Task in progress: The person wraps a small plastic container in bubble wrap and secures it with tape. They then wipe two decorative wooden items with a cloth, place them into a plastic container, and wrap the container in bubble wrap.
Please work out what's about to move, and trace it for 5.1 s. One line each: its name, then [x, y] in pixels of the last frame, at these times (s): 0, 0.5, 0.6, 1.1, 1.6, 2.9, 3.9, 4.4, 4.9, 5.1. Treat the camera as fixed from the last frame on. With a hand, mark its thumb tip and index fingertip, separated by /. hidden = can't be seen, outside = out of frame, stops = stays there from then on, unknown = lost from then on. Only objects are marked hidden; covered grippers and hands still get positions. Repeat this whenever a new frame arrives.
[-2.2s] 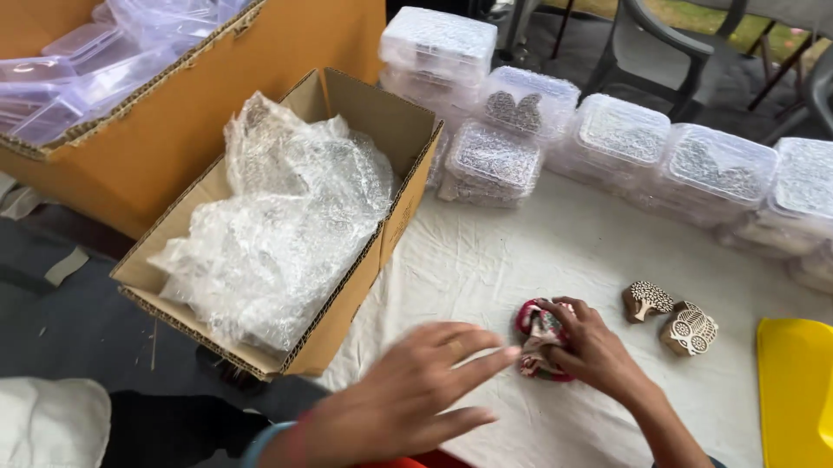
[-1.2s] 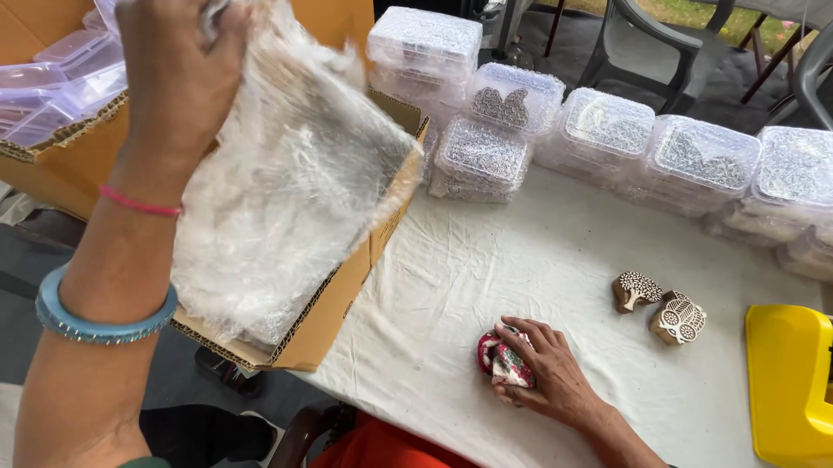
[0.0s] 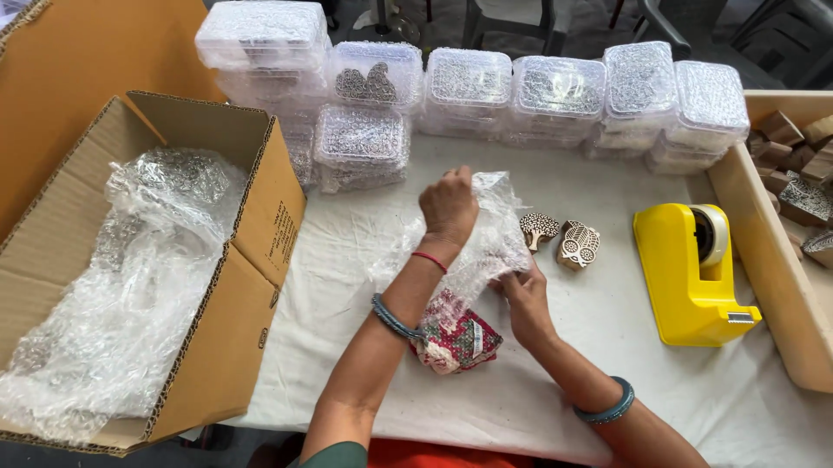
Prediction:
bubble wrap sheet: [471, 247] [469, 246] [469, 246] [449, 255] [440, 268] [457, 287] [438, 240] [430, 240] [446, 242] [445, 244]
left hand: [467, 187]/[465, 183] [471, 191]/[474, 186] [472, 195]/[477, 188] [447, 183]/[443, 175] [471, 222]/[473, 183] [436, 204]/[416, 220] [449, 307]/[455, 252] [398, 275]/[365, 231] [436, 247]/[431, 211] [436, 251]/[432, 215]
right hand: [497, 263]/[502, 245] [519, 255]/[493, 247] [541, 249]/[496, 237] [524, 258]/[521, 253] [480, 223]/[477, 206] [507, 255]/[513, 266] [472, 210]/[493, 164] [438, 234]/[448, 197] [457, 256]/[460, 215] [470, 260]/[458, 241]

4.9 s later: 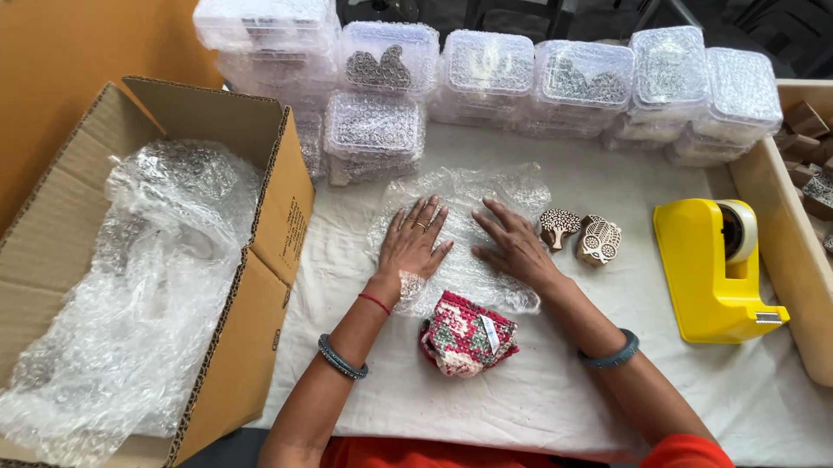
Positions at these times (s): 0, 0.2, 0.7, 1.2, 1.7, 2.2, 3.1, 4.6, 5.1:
bubble wrap sheet: [462, 238] [460, 237] [456, 231] [459, 234] [458, 254] [463, 250] [372, 241] [319, 279] [334, 271]
left hand: [451, 243]/[445, 205] [451, 246]/[446, 209] [451, 244]/[437, 204] [441, 277]/[431, 221] [443, 283]/[426, 220] [418, 283]/[422, 227] [393, 274]/[391, 237] outside unknown
right hand: [473, 252]/[476, 210] [487, 256]/[474, 237] [491, 265]/[475, 239] [468, 268]/[475, 233] [467, 255]/[490, 205] [487, 234]/[502, 208] [359, 284]/[346, 256] [336, 259]/[333, 228] [348, 260]/[341, 235]

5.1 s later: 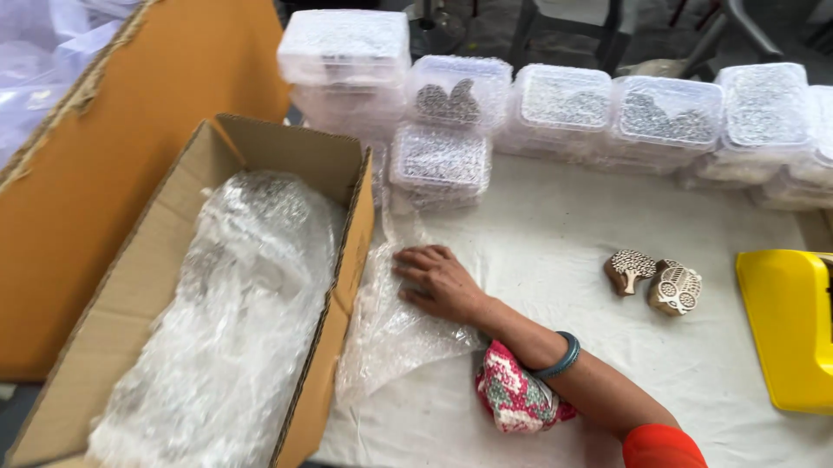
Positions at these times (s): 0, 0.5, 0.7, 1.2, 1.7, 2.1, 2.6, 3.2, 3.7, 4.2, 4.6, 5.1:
red floral cloth: [518, 393] [518, 393] [518, 393] [518, 393] [518, 393] [518, 393] [518, 393] [506, 348] [362, 334] [558, 311] [544, 260] [559, 330]
bubble wrap sheet: [401, 319] [394, 305] [391, 308] [392, 312] [411, 332] [409, 324] [389, 299] [387, 315] stops
clear hinged plastic container: hidden hidden hidden hidden hidden [437, 90] [627, 138] [485, 202] [477, 208] [507, 251] [496, 259] [543, 254]
right hand: [401, 295]/[394, 268] [397, 297]/[389, 271] [396, 298]/[388, 273] [396, 300]/[389, 276] [402, 297]/[395, 276] [403, 318]/[397, 285] [406, 307]/[395, 271] [499, 386]/[495, 318] [364, 351]/[352, 328] [532, 330]/[559, 280] [518, 279]/[536, 234] [598, 264]/[614, 237]

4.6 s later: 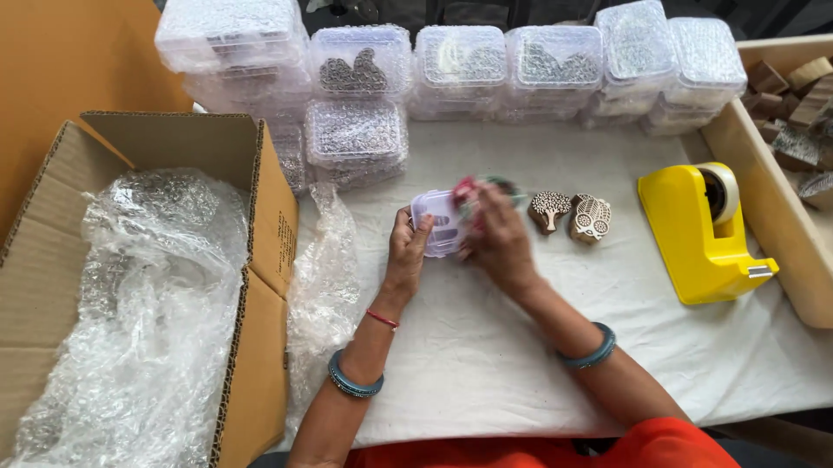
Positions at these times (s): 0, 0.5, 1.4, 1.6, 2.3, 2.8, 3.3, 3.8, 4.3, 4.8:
red floral cloth: [479, 208] [499, 269] [499, 269] [499, 269] [499, 269] [499, 269] [499, 269] [499, 269] [499, 269] [494, 229]
clear hinged plastic container: [442, 222] [483, 208] [458, 271] [459, 264] [473, 221] [477, 219] [458, 222] [499, 229] [452, 180] [473, 197]
left hand: [425, 214]/[428, 207] [451, 230]/[449, 200] [455, 227]/[467, 231] [427, 208]/[465, 219] [465, 237]/[434, 190] [478, 241]/[434, 193] [481, 244]/[439, 192] [479, 283]/[458, 185] [458, 243]/[410, 170] [472, 266]/[447, 185]
right hand: [465, 238]/[474, 190] [534, 208]/[546, 181] [495, 276]/[498, 207] [489, 284]/[479, 231] [505, 235]/[507, 211] [509, 224]/[518, 203] [478, 217]/[479, 204] [473, 133]/[480, 138] [518, 245]/[522, 221] [501, 233]/[501, 206]

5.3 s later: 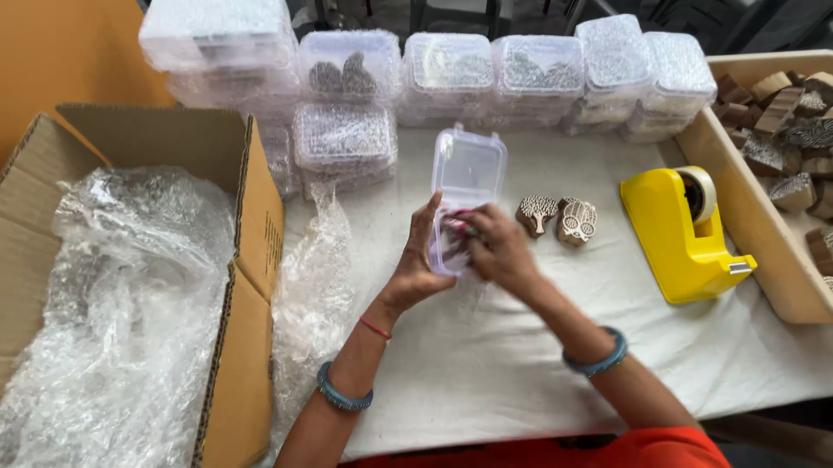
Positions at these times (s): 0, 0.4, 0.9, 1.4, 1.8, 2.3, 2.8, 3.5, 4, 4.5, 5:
red floral cloth: [461, 231] [496, 261] [499, 299] [480, 239] [434, 219] [478, 212] [452, 207] [475, 218] [482, 231] [415, 260] [478, 321]
clear hinged plastic container: [466, 202] [458, 207] [487, 219] [459, 227] [478, 231] [457, 238] [452, 233] [455, 242] [439, 232] [431, 212] [450, 221]
left hand: [452, 280]/[439, 196] [447, 281]/[436, 195] [458, 282]/[464, 204] [440, 255]/[425, 198] [440, 242]/[448, 220] [437, 250]/[441, 209] [439, 247]/[441, 207] [435, 255]/[439, 206] [418, 231]/[407, 191] [401, 219]/[419, 211] [423, 227]/[438, 227]
right hand: [469, 243]/[455, 221] [482, 258]/[471, 255] [484, 264]/[481, 263] [489, 236]/[478, 212] [457, 238]/[444, 208] [470, 218]/[465, 196] [456, 218]/[452, 195] [474, 212]/[473, 205] [482, 232]/[464, 214] [426, 284]/[410, 259] [459, 288]/[456, 282]

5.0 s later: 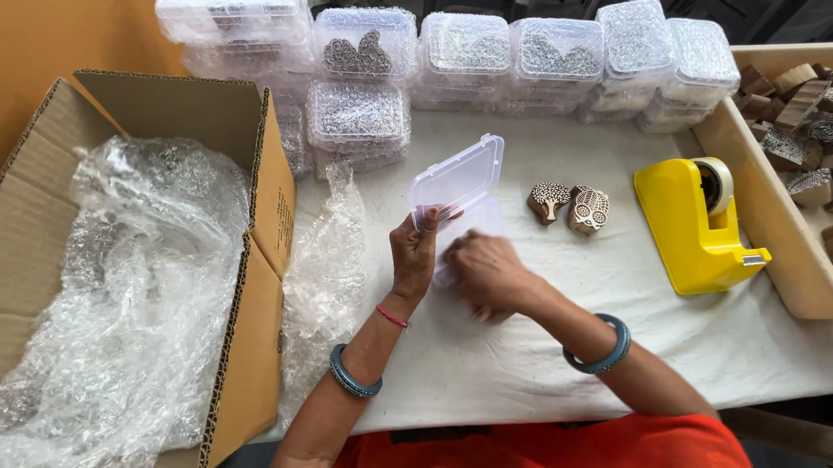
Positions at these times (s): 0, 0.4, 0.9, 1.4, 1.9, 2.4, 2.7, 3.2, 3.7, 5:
red floral cloth: [484, 307] [558, 232] [443, 318] [531, 243] [596, 302] [616, 280] stops
clear hinged plastic container: [461, 205] [422, 197] [419, 189] [462, 222] [465, 223] [482, 193] [484, 189] [485, 189] [482, 177] [488, 188]
tree-shaped wooden block: [548, 202] [548, 202] [548, 202] [548, 202] [548, 202] [548, 202] [548, 202] [543, 199] [470, 199] [465, 215]
left hand: [433, 210]/[448, 211] [383, 201]/[406, 200] [386, 202]/[403, 196] [427, 208]/[438, 215] [429, 208]/[440, 215] [452, 219]/[420, 177] [474, 245]/[449, 192] [474, 245]/[448, 188] [475, 244]/[446, 182] [475, 247]/[452, 188]
right hand: [466, 274]/[463, 268] [557, 242]/[555, 213] [464, 284]/[443, 280] [543, 232]/[534, 214] [572, 287]/[575, 248] [491, 257]/[492, 251] [503, 250]/[501, 229] [541, 234]/[540, 185] [472, 233]/[472, 186] [587, 238]/[592, 185]

